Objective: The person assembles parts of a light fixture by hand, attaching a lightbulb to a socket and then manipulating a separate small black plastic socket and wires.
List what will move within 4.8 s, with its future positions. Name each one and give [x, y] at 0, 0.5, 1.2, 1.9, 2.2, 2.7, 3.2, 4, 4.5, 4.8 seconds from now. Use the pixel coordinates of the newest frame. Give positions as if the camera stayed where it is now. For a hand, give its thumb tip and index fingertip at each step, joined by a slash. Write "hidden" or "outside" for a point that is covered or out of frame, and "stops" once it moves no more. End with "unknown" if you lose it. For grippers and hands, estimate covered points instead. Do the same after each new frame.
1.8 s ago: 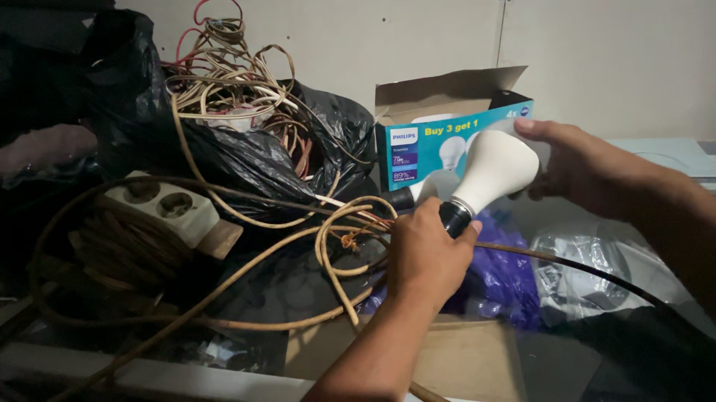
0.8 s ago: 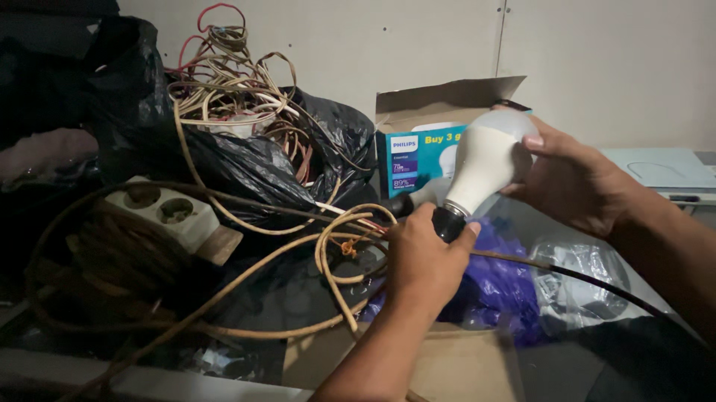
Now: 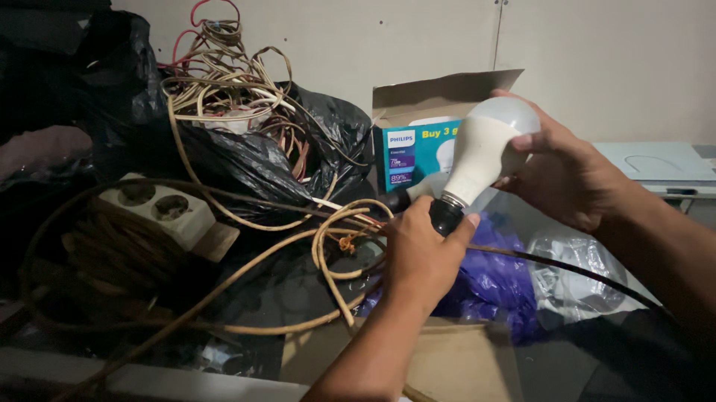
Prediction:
large white light bulb: [490, 147] [484, 157] [488, 147] [536, 125] [517, 180] [506, 192] [502, 201] [555, 227] stops
black plastic lamp socket: [445, 217] [448, 218] [453, 210] [433, 199] [414, 193] [446, 184] [469, 202] [461, 198] [464, 200] [466, 203]
left hand: [477, 218]/[446, 222] [478, 220]/[446, 222] [482, 215]/[450, 204] [468, 194]/[453, 193] [384, 176]/[414, 174] [469, 197]/[442, 169] [491, 226]/[456, 198] [482, 217]/[458, 194] [489, 220]/[458, 196] [490, 222]/[450, 200]
right hand: [516, 139]/[488, 95] [508, 122]/[486, 116] [494, 132]/[491, 121] [552, 99]/[530, 107] [504, 165]/[534, 152] [491, 181]/[531, 155] [487, 166]/[518, 150] [480, 192]/[464, 188] [480, 192]/[464, 178] [472, 184]/[486, 195]

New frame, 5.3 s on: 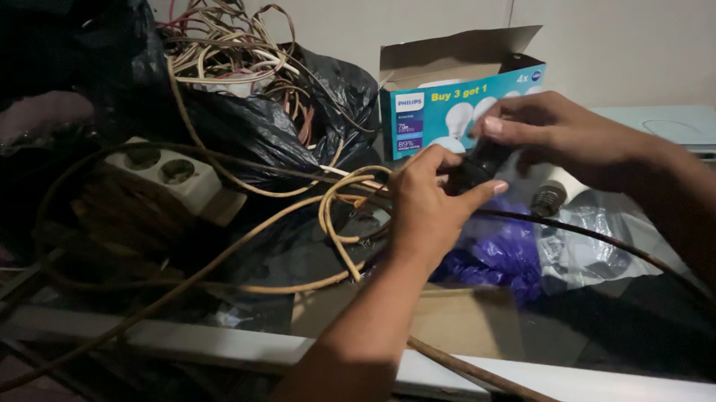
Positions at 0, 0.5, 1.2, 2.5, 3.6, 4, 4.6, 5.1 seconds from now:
black plastic lamp socket: [479, 164] [485, 162] [485, 168] [478, 160] [484, 155] [482, 150] [484, 145] [492, 135]
left hand: [500, 187]/[463, 165] [505, 186]/[468, 166] [510, 187]/[484, 169] [495, 177]/[481, 163] [496, 168]/[479, 162] [492, 163]/[484, 164] [496, 182]/[481, 175] [482, 173]/[458, 143]
right hand: [488, 132]/[482, 139] [490, 124]/[484, 127] [484, 150]/[508, 160] [502, 150]/[491, 137] [507, 153]/[482, 135] [504, 146]/[480, 131] [497, 133]/[479, 132] [501, 108]/[488, 139]

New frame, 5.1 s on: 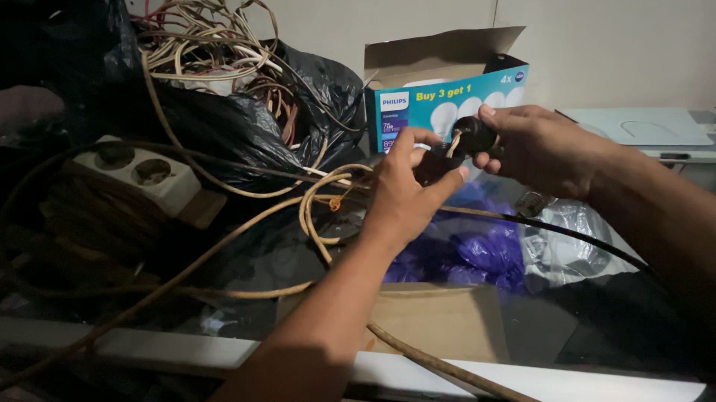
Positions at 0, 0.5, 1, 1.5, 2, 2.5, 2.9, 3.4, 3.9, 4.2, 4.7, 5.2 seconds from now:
black plastic lamp socket: [473, 135] [470, 130] [479, 123] [486, 148] [459, 176] [445, 196] [442, 186] [431, 193] [435, 198] [441, 199] [443, 199] [449, 202]
left hand: [463, 173]/[439, 143] [466, 170]/[439, 144] [442, 179]/[420, 145] [424, 165]/[420, 146] [413, 167]/[412, 158] [424, 190]/[399, 157] [464, 187]/[426, 179] [455, 194]/[433, 180] [457, 202]/[434, 190] [468, 208]/[439, 194] [471, 196]/[439, 189] [476, 203]/[439, 186]
right hand: [482, 108]/[469, 139] [485, 108]/[473, 130] [496, 104]/[479, 126] [500, 149]/[473, 144] [462, 211]/[448, 171] [447, 229]/[436, 189] [449, 214]/[438, 180] [473, 185]/[446, 180] [457, 183]/[440, 188] [463, 182]/[465, 193] stops

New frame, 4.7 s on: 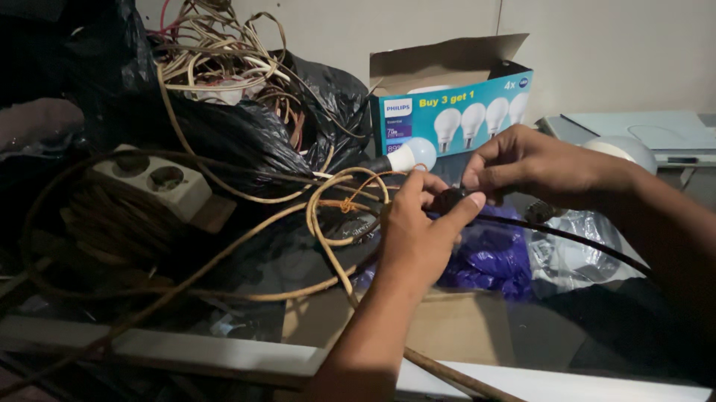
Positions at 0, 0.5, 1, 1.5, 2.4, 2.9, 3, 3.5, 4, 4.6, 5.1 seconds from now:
black plastic lamp socket: [453, 202] [459, 205] [460, 201] [456, 203] [463, 204] [453, 199] [459, 195] [463, 168] [481, 128] [486, 138] [484, 139]
left hand: [481, 199]/[449, 192] [487, 206]/[449, 189] [494, 199]/[460, 181] [488, 200]/[466, 192] [498, 210]/[450, 192] [480, 194]/[460, 186] [479, 185]/[454, 185] [455, 167]/[448, 174] [472, 146]/[469, 164] [472, 169]/[476, 161] [470, 164]/[472, 165]
right hand: [474, 183]/[472, 196] [476, 185]/[470, 197] [471, 161]/[478, 166] [469, 154]/[477, 158] [464, 176]/[470, 194] [473, 187]/[462, 187] [471, 191]/[457, 190] [478, 189]/[474, 175] [520, 106]/[490, 149] [487, 164]/[484, 134] [480, 148]/[476, 153]

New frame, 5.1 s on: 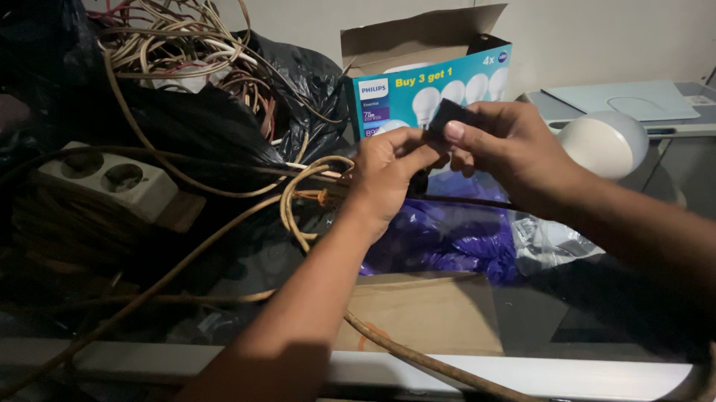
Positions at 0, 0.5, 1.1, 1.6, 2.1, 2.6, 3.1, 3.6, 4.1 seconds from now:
black plastic lamp socket: [452, 122] [449, 130] [440, 163] [437, 150] [439, 153] [445, 134] [450, 140] [451, 131] [445, 154]
left hand: [440, 148]/[442, 150] [444, 157]/[439, 153] [423, 171]/[413, 176] [422, 163]/[417, 161] [421, 152]/[423, 172] [424, 156]/[425, 165] [432, 181]/[427, 172] [428, 194]/[420, 185] [435, 177]/[419, 156]
right hand: [448, 132]/[445, 136] [456, 116]/[445, 140] [438, 143]/[433, 162] [449, 132]/[438, 153] [447, 131]/[434, 157] [440, 148]/[437, 119] [434, 165]/[427, 119] [444, 145]/[449, 113] [453, 124]/[437, 167]

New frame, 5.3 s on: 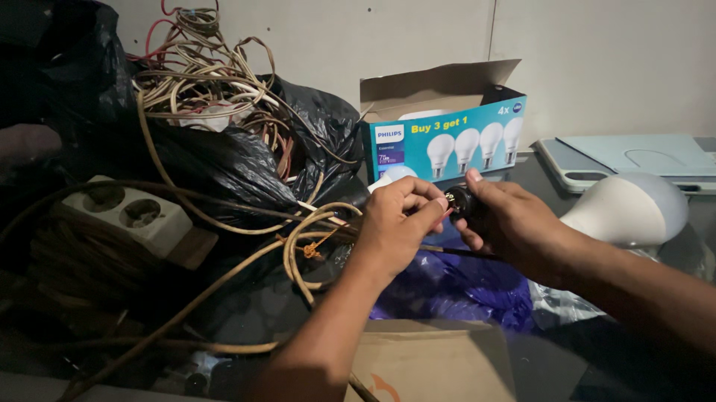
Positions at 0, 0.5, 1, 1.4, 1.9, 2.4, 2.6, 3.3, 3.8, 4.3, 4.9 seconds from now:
black plastic lamp socket: [461, 202] [462, 203] [465, 201] [465, 199] [454, 186] [457, 189] [457, 191] [452, 177] [462, 178] [452, 183] [455, 183]
left hand: [443, 204]/[441, 203] [448, 201]/[440, 203] [445, 201]/[439, 199] [454, 208]/[448, 211] [450, 205]/[443, 206] [446, 200]/[448, 203] [448, 202]/[447, 205] [443, 192]/[443, 203] [454, 195]/[442, 179] [443, 212]/[436, 165] [442, 214]/[436, 173]
right hand: [471, 170]/[456, 215] [468, 172]/[456, 216] [476, 178]/[452, 188] [470, 174]/[451, 188] [469, 172]/[462, 191] [472, 173]/[455, 197] [472, 172]/[455, 204] [459, 188]/[447, 181] [461, 207]/[459, 168] [455, 217]/[444, 168] [465, 214]/[447, 176]

